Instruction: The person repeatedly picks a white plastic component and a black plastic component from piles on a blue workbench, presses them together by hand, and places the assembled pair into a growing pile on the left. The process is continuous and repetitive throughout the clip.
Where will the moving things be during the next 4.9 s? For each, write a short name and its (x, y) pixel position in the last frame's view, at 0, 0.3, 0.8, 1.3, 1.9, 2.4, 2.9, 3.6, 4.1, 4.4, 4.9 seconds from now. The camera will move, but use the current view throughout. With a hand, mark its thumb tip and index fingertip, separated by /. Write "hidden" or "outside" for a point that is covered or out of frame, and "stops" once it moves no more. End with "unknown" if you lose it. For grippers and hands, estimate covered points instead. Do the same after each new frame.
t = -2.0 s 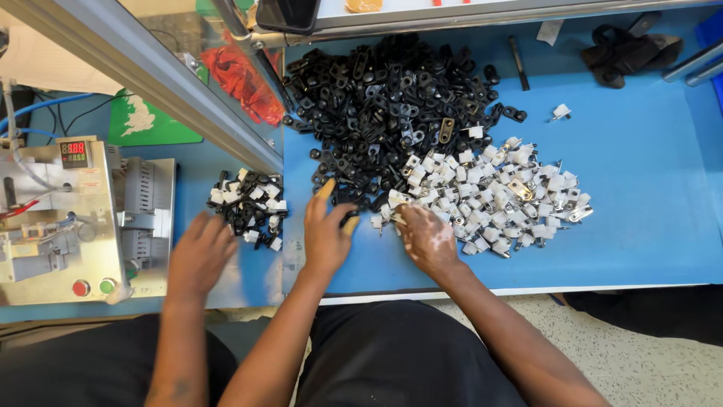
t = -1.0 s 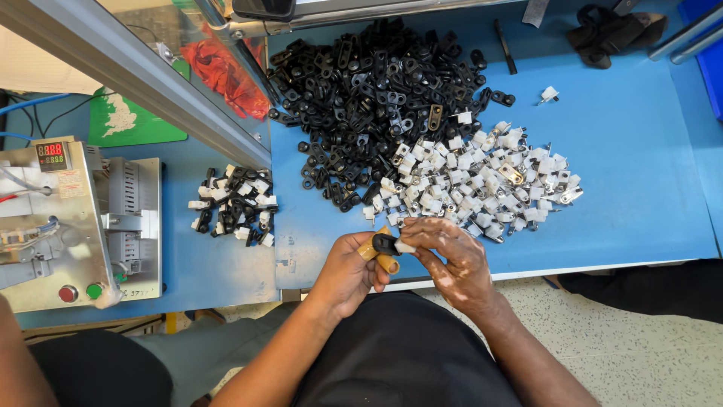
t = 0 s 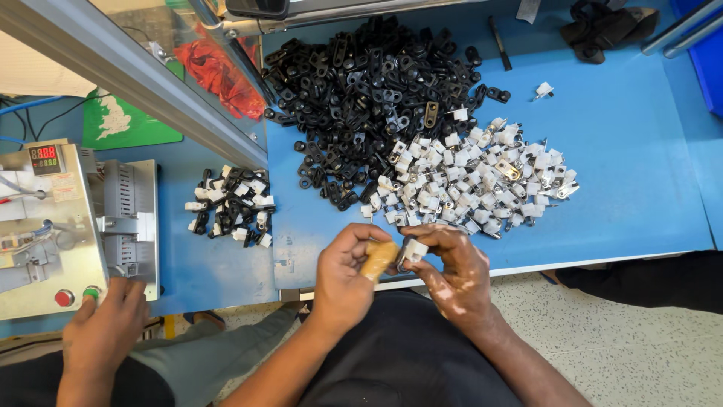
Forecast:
white plastic component: (415, 251) (424, 263) (419, 274) (419, 295) (414, 308) (372, 273) hidden hidden hidden hidden hidden
black plastic component: (400, 261) (402, 265) (400, 255) (423, 268) (423, 291) (375, 260) hidden hidden hidden hidden hidden
white plastic component: hidden hidden hidden hidden hidden hidden hidden (378, 224) (395, 250) (402, 250) (420, 243)
black plastic component: hidden hidden hidden hidden hidden hidden hidden (344, 246) (376, 247) (387, 251) (412, 249)
left hand: (387, 254)/(387, 236) (385, 258)/(385, 242) (397, 260)/(386, 239) (412, 272)/(403, 256) (398, 294)/(398, 264) (362, 273)/(361, 253) (327, 224)/(321, 208) (337, 237)/(346, 234) (373, 243)/(383, 251) (384, 241)/(395, 246) (407, 252)/(406, 225)
right hand: (411, 260)/(421, 237) (408, 277)/(417, 254) (412, 275)/(415, 256) (397, 311)/(423, 277) (398, 335)/(437, 282) (360, 302)/(375, 251) (352, 234)/(356, 217) (374, 232)/(373, 219) (400, 256)/(396, 243) (416, 252)/(404, 241) (420, 256)/(422, 230)

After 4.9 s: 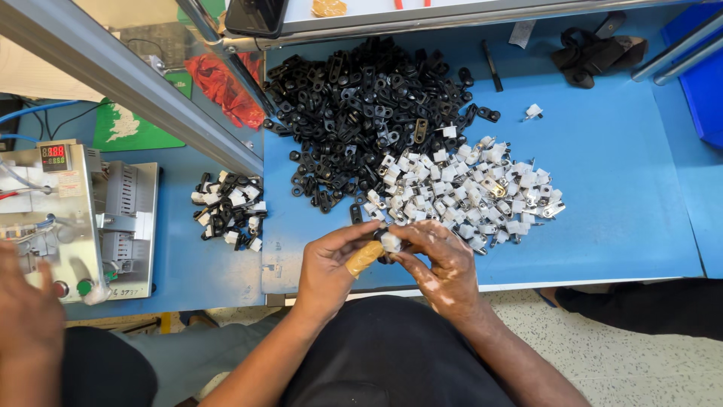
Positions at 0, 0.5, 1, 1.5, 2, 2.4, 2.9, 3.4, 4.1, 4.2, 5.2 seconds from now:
white plastic component: (391, 242) (413, 256) (442, 261) (450, 259) (416, 280) (395, 290) (366, 284) (333, 258) hidden hidden hidden
black plastic component: (383, 249) (403, 263) (419, 260) (426, 254) (410, 261) (401, 271) (377, 268) (338, 246) hidden hidden hidden
black plastic component: hidden hidden hidden hidden hidden hidden hidden hidden (289, 201) (290, 203) (346, 265)
left hand: (378, 252)/(378, 222) (398, 257)/(391, 225) (401, 256)/(405, 236) (415, 259)/(407, 244) (394, 259)/(396, 242) (382, 270)/(382, 251) (361, 267)/(367, 247) (326, 250)/(336, 228) (292, 209)/(284, 190) (293, 210)/(285, 197) (341, 254)/(349, 264)
right hand: (391, 257)/(394, 227) (408, 267)/(418, 248) (424, 268)/(431, 249) (417, 262)/(426, 251) (413, 287)/(419, 265) (387, 297)/(407, 281) (352, 295)/(379, 272) (325, 267)/(343, 247) (309, 257)/(315, 231) (314, 258)/(317, 233) (364, 268)/(363, 255)

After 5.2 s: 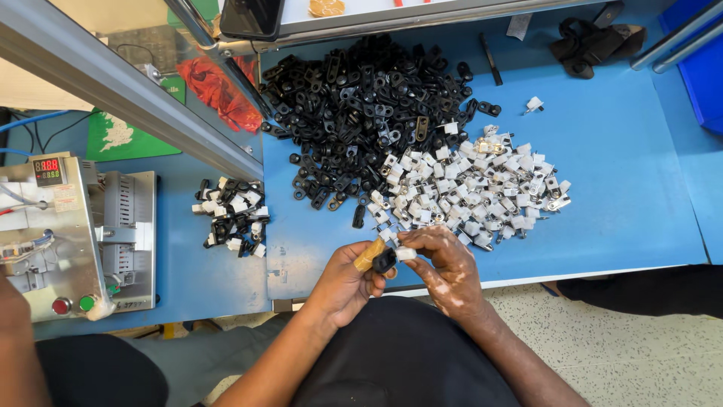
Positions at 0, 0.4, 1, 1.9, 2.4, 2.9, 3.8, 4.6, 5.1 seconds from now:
white plastic component: (406, 253) (400, 256) (401, 250) (417, 276) (409, 270) (392, 277) (345, 254) (229, 275) (229, 275)
black plastic component: (384, 260) (390, 267) (389, 263) (397, 265) (390, 259) (391, 257) (340, 240) (235, 269) (235, 269)
black plastic component: (359, 216) (359, 216) (359, 216) (359, 216) (359, 216) (359, 216) (359, 216) (358, 217) (250, 290)
left hand: (378, 248)/(387, 258) (388, 255)/(391, 251) (386, 250)/(389, 230) (385, 264)/(383, 245) (380, 266)/(369, 247) (376, 260)/(375, 242) (335, 253)/(330, 237) (348, 230)/(341, 220) (231, 295)/(222, 288)
right hand: (407, 262)/(407, 247) (406, 263)/(402, 248) (400, 262)/(405, 235) (395, 282)/(401, 271) (393, 278)/(398, 263) (399, 284)/(401, 266) (374, 279)/(381, 239) (388, 245)/(395, 231) (373, 248)/(376, 233)

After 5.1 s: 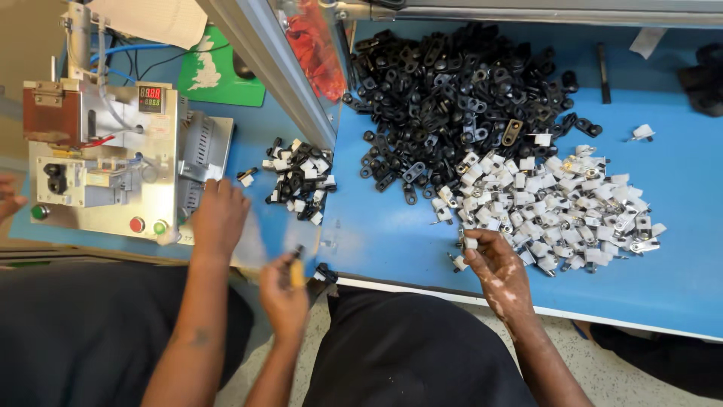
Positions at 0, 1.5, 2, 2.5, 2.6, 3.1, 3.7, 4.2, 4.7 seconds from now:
white plastic component: (470, 242) (477, 253) (474, 271) (488, 278) (491, 282) (490, 286) (499, 277) (524, 277) (492, 287)
black plastic component: (296, 254) (456, 255) (460, 279) (484, 272) (487, 274) (493, 284) (490, 275) (510, 267) (503, 267)
left hand: (296, 259)/(289, 250) (440, 241)/(450, 243) (451, 262)/(458, 257) (460, 274)/(464, 244) (459, 274)/(465, 252) (461, 284)/(470, 253) (465, 270)/(462, 239) (472, 268)/(470, 240) (462, 264)/(465, 242)
right hand: (465, 250)/(467, 234) (474, 263)/(482, 244) (483, 280)/(481, 264) (474, 292)/(497, 267) (469, 296)/(509, 269) (471, 301)/(498, 279) (470, 286)/(498, 262) (487, 275)/(501, 272) (477, 302)/(499, 273)

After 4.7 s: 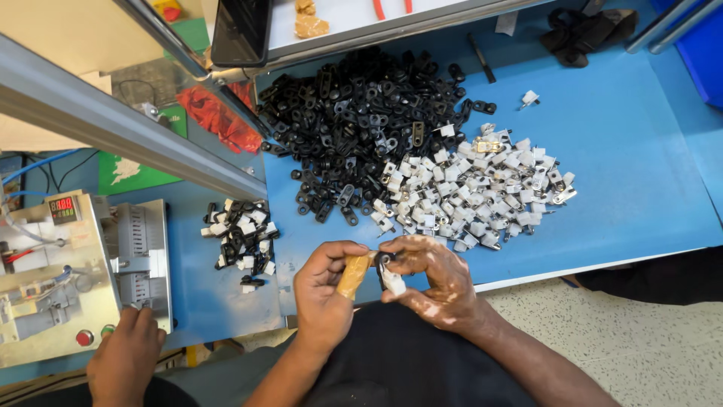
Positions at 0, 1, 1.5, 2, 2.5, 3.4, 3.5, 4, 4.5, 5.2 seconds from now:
white plastic component: (393, 282) (384, 259) hidden hidden hidden hidden hidden hidden hidden hidden
black plastic component: (383, 263) (382, 240) hidden hidden hidden hidden hidden hidden hidden hidden
bunch of black and white assembled parts: (241, 236) (241, 236) (233, 229) (209, 230) (211, 241) stops
white plastic component: hidden hidden (406, 239) (413, 261) (418, 246) (401, 246) (398, 251) (400, 237) (393, 233) (397, 242)
black plastic component: hidden hidden hidden hidden hidden (376, 254) (374, 252) (380, 239) (373, 230) (380, 251)
left hand: (367, 269)/(363, 249) (367, 249)/(370, 232) (243, 230)/(213, 219) (217, 226)/(192, 224) (314, 218)/(300, 207) (373, 248)/(383, 250) (371, 246)/(384, 253) (379, 259)/(375, 233) (371, 242)/(367, 213) (369, 251)/(368, 232)
right hand: (384, 299)/(394, 267) (373, 285)/(388, 243) (402, 273)/(397, 254) (404, 270)/(407, 254) (412, 260)/(405, 243) (398, 253)/(397, 237) (396, 254)/(394, 241) (394, 247)/(395, 228) (394, 246)/(395, 220) (390, 251)/(395, 230)

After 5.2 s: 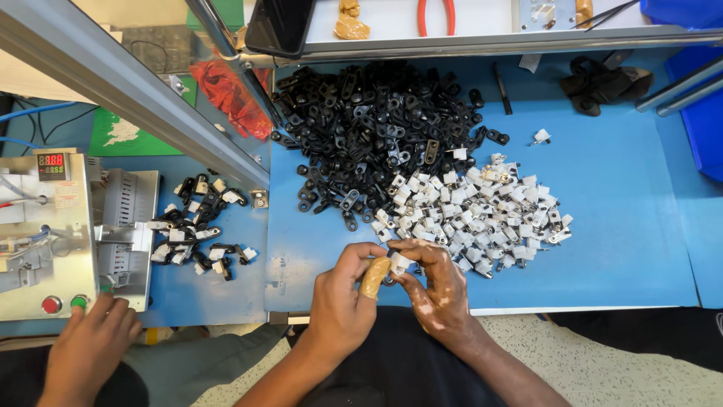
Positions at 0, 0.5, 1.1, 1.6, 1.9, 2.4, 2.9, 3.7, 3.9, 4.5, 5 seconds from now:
white plastic component: (400, 263) (413, 296) (403, 283) (380, 325) (376, 307) (298, 263) (231, 226) stops
black plastic component: (390, 275) (399, 281) (377, 286) (384, 314) (379, 291) (233, 214) stops
white plastic component: hidden hidden hidden hidden hidden hidden (384, 291) (374, 253) (374, 257) (370, 255) (370, 261)
black plastic component: hidden hidden hidden hidden hidden hidden (297, 199) (363, 257) (357, 263) (368, 268) (363, 251)
left hand: (376, 271)/(378, 252) (380, 277)/(372, 256) (360, 295)/(358, 272) (374, 310)/(369, 288) (362, 293)/(365, 270) (247, 221)/(236, 216) (300, 221)/(306, 208) (351, 253)/(362, 241) (348, 249)/(366, 248) (360, 265)/(358, 248) (363, 261)/(360, 232)
right hand: (396, 274)/(406, 254) (395, 287)/(394, 289) (383, 295)/(390, 280) (359, 343)/(383, 314) (354, 329)/(384, 299) (401, 263)/(387, 248) (384, 288)/(378, 281) (375, 262)/(378, 247) (374, 263)/(377, 249) (375, 261)/(372, 237) (365, 272)/(375, 251)

